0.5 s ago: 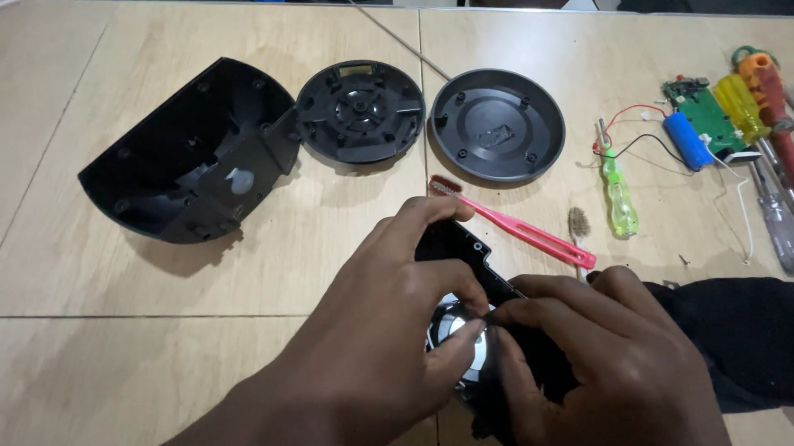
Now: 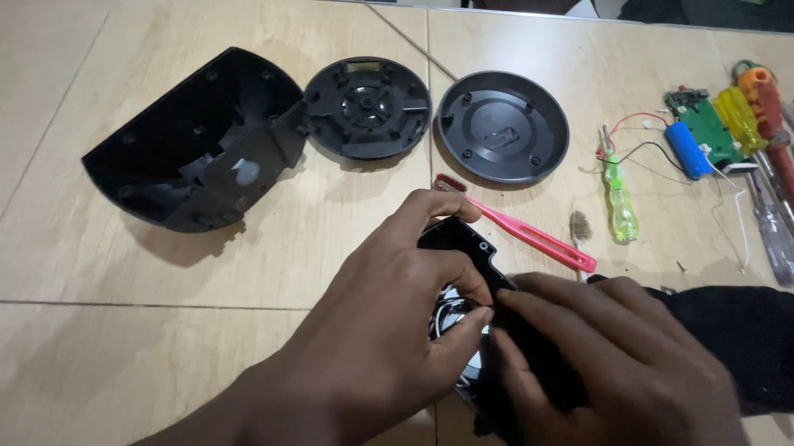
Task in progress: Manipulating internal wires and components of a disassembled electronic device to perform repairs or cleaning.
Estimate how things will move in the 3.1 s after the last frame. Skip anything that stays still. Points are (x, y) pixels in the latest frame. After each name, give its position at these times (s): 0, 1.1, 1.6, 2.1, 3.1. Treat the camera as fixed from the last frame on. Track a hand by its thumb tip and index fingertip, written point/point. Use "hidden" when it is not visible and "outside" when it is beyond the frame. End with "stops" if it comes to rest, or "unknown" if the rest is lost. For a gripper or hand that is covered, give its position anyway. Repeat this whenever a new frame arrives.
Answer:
black plastic speaker housing with driver and wires: (496, 332) (510, 359) (511, 359) (515, 358) (503, 358)
left hand: (483, 314)/(489, 312) (502, 335)/(499, 337) (491, 353)/(480, 361) (509, 357)/(511, 339) (477, 332)/(464, 347)
right hand: (504, 326)/(509, 292) (530, 338)/(523, 328) (518, 351)/(509, 341) (525, 349)/(520, 352) (494, 327)/(502, 335)

